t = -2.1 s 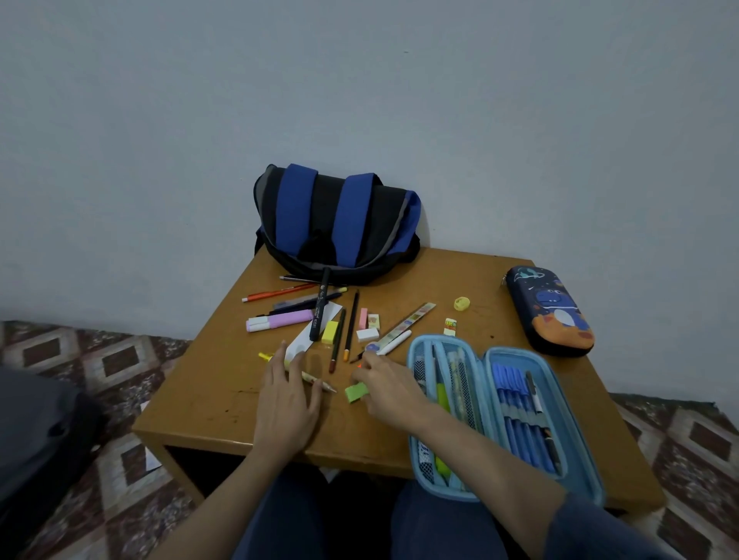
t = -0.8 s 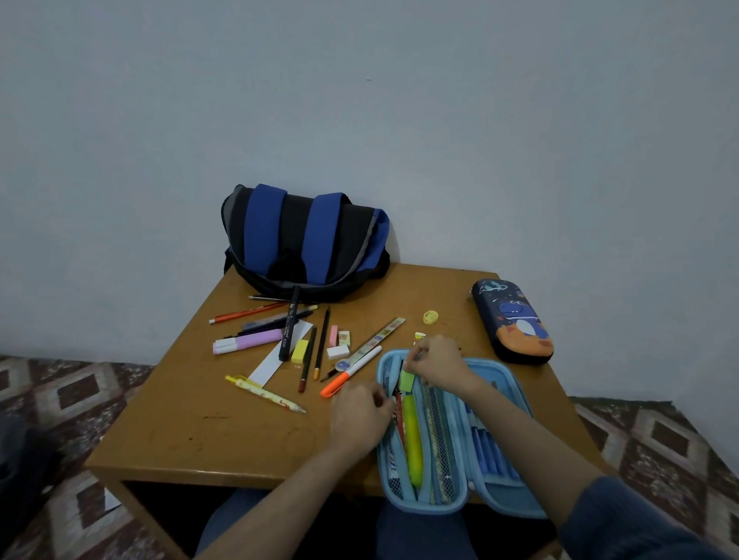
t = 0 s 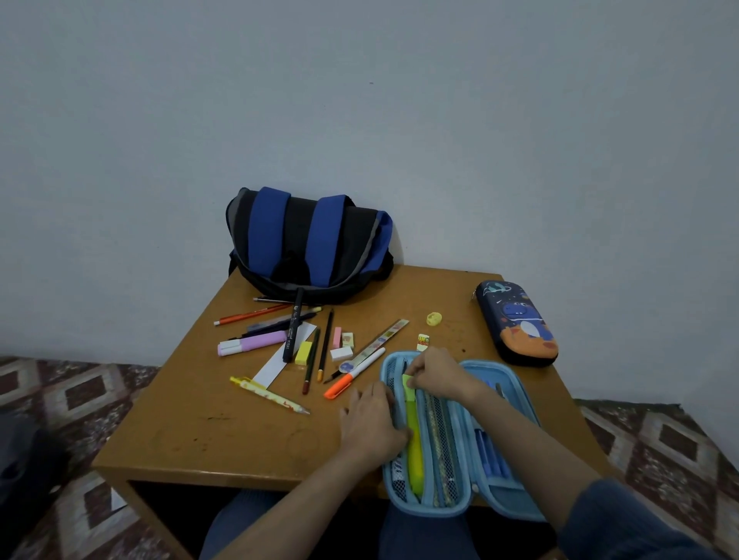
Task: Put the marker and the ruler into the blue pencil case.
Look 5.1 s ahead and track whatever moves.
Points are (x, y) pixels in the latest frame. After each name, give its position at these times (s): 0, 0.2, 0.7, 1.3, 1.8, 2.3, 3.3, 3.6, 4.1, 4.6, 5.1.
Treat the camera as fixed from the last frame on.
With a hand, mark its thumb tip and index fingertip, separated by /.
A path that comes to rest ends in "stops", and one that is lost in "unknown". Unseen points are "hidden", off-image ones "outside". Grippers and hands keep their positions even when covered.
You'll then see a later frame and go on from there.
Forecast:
round yellow sharpener: (434, 319) (434, 319) (434, 319) (434, 319) (434, 319) (434, 319) (438, 327) (430, 335) (423, 365) (406, 370) (408, 369)
left hand: (411, 422)/(395, 394) (407, 422)/(395, 393) (410, 409)/(392, 406) (401, 397)/(387, 409) (402, 398)/(401, 402) (383, 391)/(373, 356) (383, 386)/(371, 357) (389, 392)/(387, 386) (415, 383)/(395, 369) (397, 371)/(393, 374) (394, 380)/(400, 372)
right hand: (409, 380)/(407, 373) (403, 390)/(407, 375) (411, 427)/(404, 371) (410, 432)/(403, 368) (407, 436)/(404, 374) (449, 329)/(439, 321) (440, 332)/(442, 332) (436, 336)/(438, 346) (421, 365)/(423, 359) (404, 370)/(406, 360) (416, 366)/(410, 367)

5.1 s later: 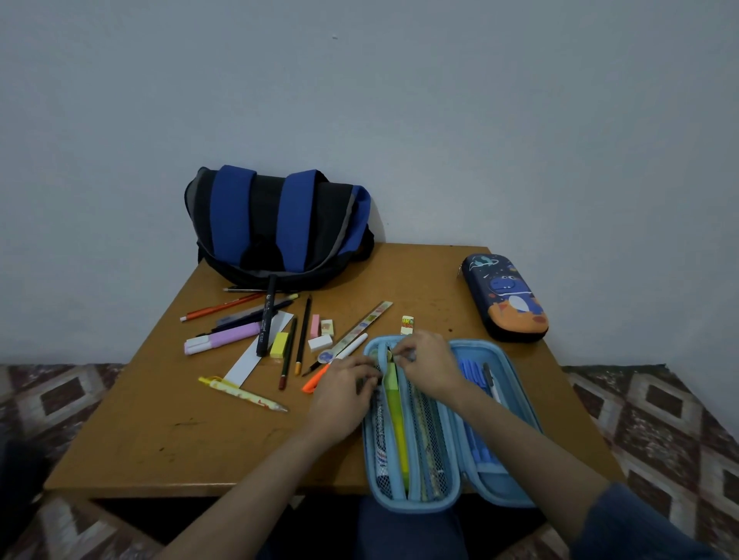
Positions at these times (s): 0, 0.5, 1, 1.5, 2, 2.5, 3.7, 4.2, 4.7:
left hand: (376, 369)/(383, 359) (396, 420)/(390, 369) (393, 426)/(388, 373) (390, 413)/(380, 368) (390, 414)/(382, 370) (390, 415)/(382, 370) (394, 419)/(383, 371) (394, 420)/(383, 373) (370, 391)/(360, 387)
right hand: (400, 352)/(394, 353) (407, 400)/(416, 401) (407, 392)/(425, 398) (404, 393)/(403, 407) (396, 342)/(399, 352) (393, 338)/(397, 349) (402, 366)/(404, 366) (402, 378)/(403, 380) (405, 381)/(412, 391)

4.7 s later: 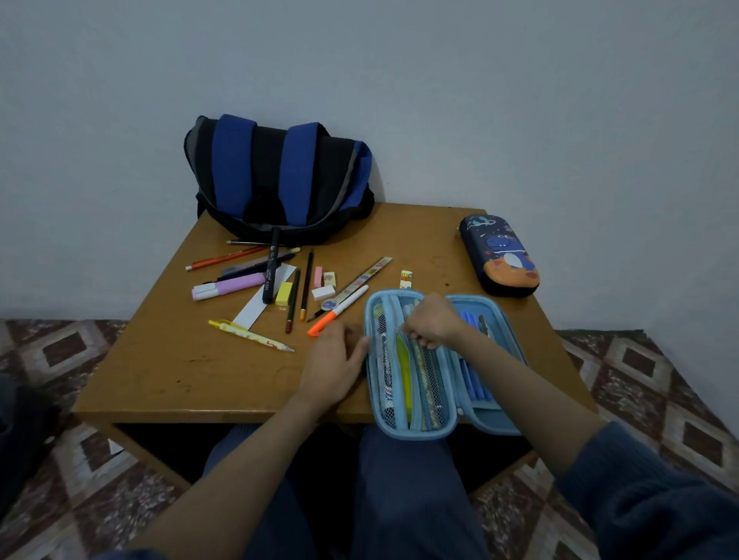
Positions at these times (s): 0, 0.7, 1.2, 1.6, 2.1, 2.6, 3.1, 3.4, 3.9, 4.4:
blue space-themed pencil case: (445, 365) (434, 349) (432, 350) (432, 349) (431, 347) (433, 341) (435, 334) stops
pink highlighter with white cap: (227, 285) (227, 285) (227, 285) (227, 285) (227, 285) (227, 285) (227, 285) (227, 285) (221, 285) (210, 288)
left hand: (372, 333)/(361, 331) (360, 312)/(349, 305) (369, 326)/(368, 296) (370, 327)/(367, 297) (371, 325)/(368, 296) (369, 326)/(367, 298) (332, 319)/(328, 289) (215, 321)/(200, 294) (195, 324)/(176, 301) (195, 324)/(175, 304)
right hand: (403, 327)/(410, 336) (391, 312)/(397, 313) (386, 312)/(393, 313) (392, 309)/(397, 313) (388, 308)/(396, 309) (403, 374)/(410, 377) (381, 358)/(398, 362) (328, 325)/(326, 336) (237, 298)/(226, 279) (217, 289)/(214, 271)

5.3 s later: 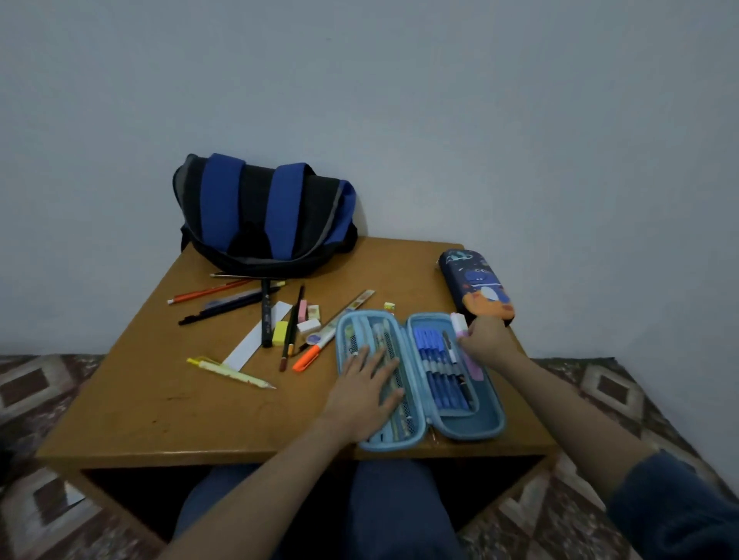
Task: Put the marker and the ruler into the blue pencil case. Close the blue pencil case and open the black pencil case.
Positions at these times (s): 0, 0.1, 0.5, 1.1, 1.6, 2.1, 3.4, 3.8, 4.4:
blue space-themed pencil case: (418, 378) (417, 377) (416, 378) (409, 378) (437, 374) (439, 378) (419, 379) (418, 354) (406, 339)
pink highlighter with white cap: (466, 346) (474, 355) (470, 362) (465, 372) (465, 372) hidden hidden hidden hidden
left hand: (401, 381)/(396, 345) (401, 385)/(396, 350) (401, 385)/(397, 350) (363, 365)/(354, 377) (441, 344)/(430, 332) (421, 371)/(420, 358) (328, 337)/(332, 335) (330, 332)/(331, 330) (349, 333)/(354, 338)
right hand: (461, 333)/(476, 345) (468, 341)/(484, 351) (472, 353)/(487, 353) (470, 373)/(481, 376) (469, 347)/(473, 375) (467, 346)/(475, 370) (380, 359)/(387, 350) (397, 308)/(400, 317) (419, 294)/(405, 301)

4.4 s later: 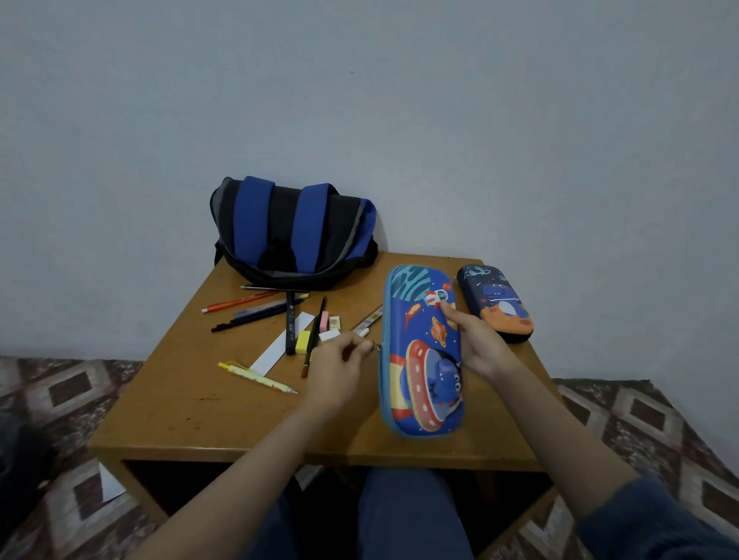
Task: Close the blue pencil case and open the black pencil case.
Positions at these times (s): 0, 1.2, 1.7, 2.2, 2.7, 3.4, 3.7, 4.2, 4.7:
blue space-themed pencil case: (423, 350) (420, 393) (449, 371) (459, 393) (430, 319) (465, 268) (426, 262) (426, 254) (419, 272)
left hand: (367, 341)/(371, 346) (365, 307)/(364, 312) (361, 304)/(360, 310) (395, 332)/(387, 311) (392, 325)/(386, 338) (386, 386)/(370, 341) stops
right hand: (434, 306)/(421, 312) (430, 356)/(422, 362) (459, 333)/(453, 348) (437, 353)/(443, 365) (435, 333)/(476, 292) (467, 344)/(471, 347) (455, 335)/(466, 341) (460, 320)/(476, 323) (479, 311)/(517, 302)

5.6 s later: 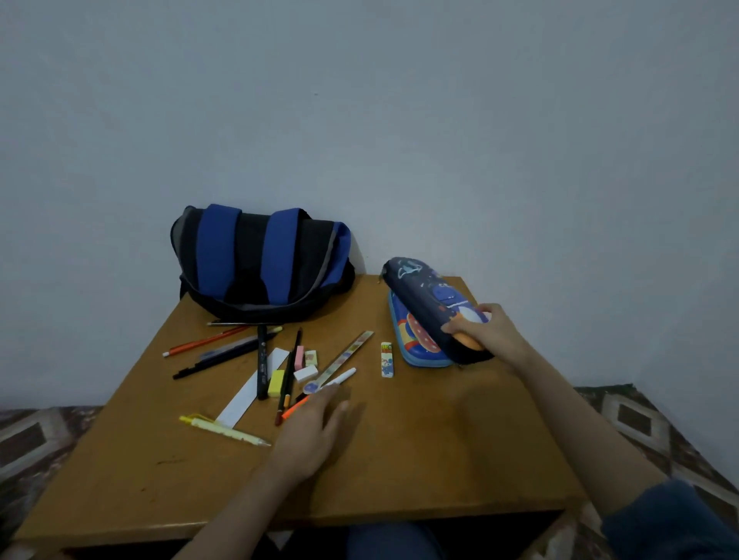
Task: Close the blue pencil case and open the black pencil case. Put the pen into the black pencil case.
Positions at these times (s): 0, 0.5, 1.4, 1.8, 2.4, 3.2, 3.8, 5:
black pencil case with orange end: (438, 311) (361, 319) (398, 346) (393, 422) (401, 369) (363, 430) (363, 432) (419, 472)
left hand: (348, 398)/(340, 374) (297, 293)/(297, 308) (323, 374)/(327, 375) (299, 352)/(304, 362) (327, 386)/(332, 389) (406, 419)/(343, 359) (371, 403)/(331, 381) (323, 409)/(312, 392)
right hand: (439, 324)/(470, 305) (403, 335)/(408, 282) (392, 338)/(397, 343) (418, 414)/(387, 407) (399, 347)/(404, 360) (393, 347)/(386, 373) (381, 376)/(387, 381) (367, 444)/(372, 391)

